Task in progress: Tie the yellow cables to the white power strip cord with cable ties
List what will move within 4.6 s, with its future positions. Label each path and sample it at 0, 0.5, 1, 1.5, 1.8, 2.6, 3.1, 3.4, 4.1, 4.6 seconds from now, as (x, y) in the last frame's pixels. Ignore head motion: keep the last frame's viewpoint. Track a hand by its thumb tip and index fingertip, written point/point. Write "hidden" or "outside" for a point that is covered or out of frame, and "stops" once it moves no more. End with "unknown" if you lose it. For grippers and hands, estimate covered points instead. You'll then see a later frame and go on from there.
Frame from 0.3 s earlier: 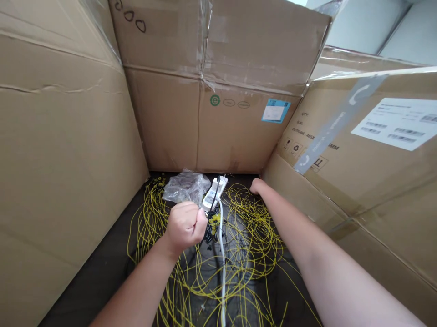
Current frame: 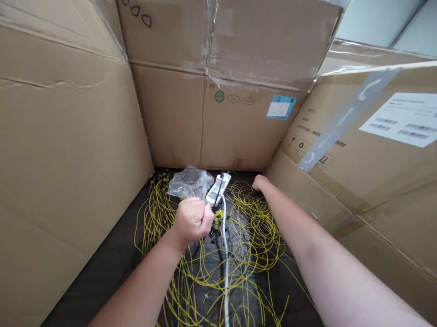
thin yellow cable: (255, 193) (264, 184) (277, 171) (276, 197) (293, 170) (247, 200) (207, 200) (209, 187) (241, 182) (218, 230)
left hand: (210, 208)/(202, 225) (214, 210)/(204, 227) (214, 211)/(204, 227) (216, 212)/(206, 227) (216, 211)/(206, 227) (268, 199)/(258, 186) (167, 170)/(172, 169) (129, 175)/(134, 178) (138, 231)/(129, 237) (211, 212)/(225, 237)

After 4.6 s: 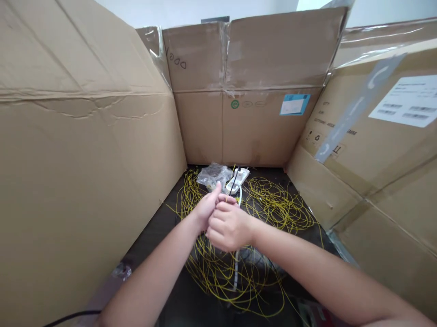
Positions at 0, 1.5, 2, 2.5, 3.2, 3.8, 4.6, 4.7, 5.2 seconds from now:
thin yellow cable: (227, 196) (246, 214) (245, 209) (246, 211) (244, 210) (245, 212) (246, 214) stops
left hand: (223, 184)/(233, 203) (249, 214)/(246, 224) (241, 213)/(239, 225) (245, 213)/(243, 225) (248, 211)/(251, 216) (247, 212)/(244, 221) (246, 212)/(245, 222) stops
right hand: (210, 234)/(219, 232) (248, 204)/(248, 205) (249, 201)/(247, 207) (248, 202)/(246, 206) (246, 204)/(244, 212) (248, 203)/(245, 207) (247, 205)/(244, 207) (246, 206)/(244, 208) (254, 202)/(247, 204)

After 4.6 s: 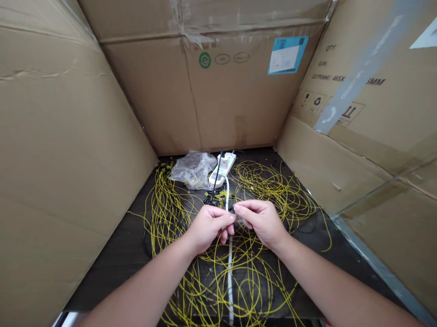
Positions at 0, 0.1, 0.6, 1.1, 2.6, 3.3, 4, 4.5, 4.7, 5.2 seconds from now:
thin yellow cable: (236, 219) (235, 219) (239, 221) (243, 269) (228, 269) (232, 217) stops
small black cable tie: hidden hidden hidden hidden (198, 181) (234, 213) (237, 209) (237, 211) stops
left hand: (236, 216)/(235, 231) (237, 216)/(236, 230) (238, 222)/(240, 233) (240, 272)/(249, 271) (225, 266)/(232, 270) (230, 216)/(233, 222) stops
right hand: (236, 208)/(232, 209) (236, 208)/(233, 210) (245, 203)/(236, 204) (237, 201)/(234, 201) (200, 183)/(199, 182) (236, 214)/(228, 210) (242, 207)/(233, 206) (240, 209)/(232, 210) (236, 212)/(232, 211) (236, 212)/(235, 216)

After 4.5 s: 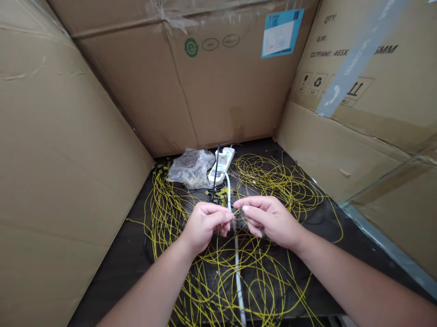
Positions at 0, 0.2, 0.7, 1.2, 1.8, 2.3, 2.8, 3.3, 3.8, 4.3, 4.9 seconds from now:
thin yellow cable: (235, 216) (235, 216) (235, 216) (235, 215) (235, 215) (235, 216) (236, 212) (234, 213) (232, 215) (229, 209) (231, 211)
small black cable tie: (240, 210) (239, 211) (237, 211) (237, 211) (236, 211) (236, 212) (236, 210) (234, 210) (234, 212) (232, 205) (233, 209)
left hand: (233, 216)/(234, 225) (233, 215)/(234, 225) (232, 216)/(235, 223) (233, 215)/(236, 221) (235, 215)/(236, 224) (236, 215)/(234, 224) (236, 212)/(237, 217) (234, 210)/(234, 222) (233, 209)/(236, 216) (230, 207)/(232, 214) (234, 208)/(234, 223)
right hand: (243, 207)/(235, 209) (239, 210)/(235, 210) (239, 211)/(238, 215) (238, 210)/(237, 212) (239, 209)/(237, 218) (238, 212)/(237, 219) (238, 206)/(238, 215) (238, 209)/(235, 216) (244, 202)/(234, 201) (240, 202)/(236, 192) (234, 209)/(234, 213)

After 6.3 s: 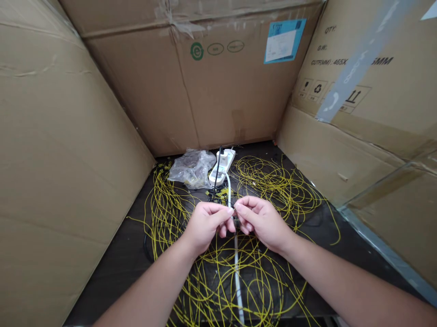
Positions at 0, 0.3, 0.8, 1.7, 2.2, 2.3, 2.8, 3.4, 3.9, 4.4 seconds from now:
left hand: (233, 210)/(236, 225) (234, 210)/(237, 223) (231, 207)/(235, 215) (233, 211)/(236, 218) (233, 211)/(234, 221) (233, 210)/(234, 221) (237, 207)/(235, 217) (235, 209)/(235, 218) (233, 208)/(236, 216) (234, 212)/(236, 220)
right hand: (236, 205)/(236, 211) (236, 205)/(235, 210) (246, 196)/(244, 201) (240, 203)/(238, 201) (238, 207)/(236, 205) stops

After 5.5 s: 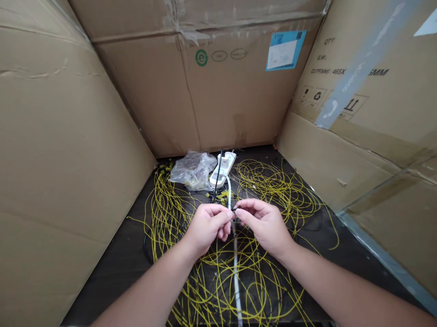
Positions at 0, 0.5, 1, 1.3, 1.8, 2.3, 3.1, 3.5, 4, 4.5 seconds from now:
thin yellow cable: (231, 214) (234, 214) (233, 216) (234, 215) (232, 216) (233, 216) (240, 205) (252, 192) (234, 211) (250, 206)
small black cable tie: (234, 210) (237, 208) (234, 211) (236, 209) (234, 212) (235, 211) (234, 217) (225, 210) (235, 214) (230, 211)
left hand: (234, 214)/(235, 223) (235, 214)/(237, 220) (236, 215)/(233, 228) (236, 214)/(235, 226) (236, 216)/(233, 228) (236, 217)/(234, 227) (232, 212)/(235, 217) (223, 205)/(225, 208) (234, 214)/(235, 220) (229, 211)/(230, 216)
right hand: (237, 211)/(236, 206) (240, 207)/(239, 203) (236, 213)/(235, 209) (239, 210)/(238, 206) (236, 213)/(236, 209) (240, 208)/(237, 210) (253, 193)/(257, 202) (296, 174)/(294, 177) (243, 216)/(237, 213) (270, 193)/(269, 190)

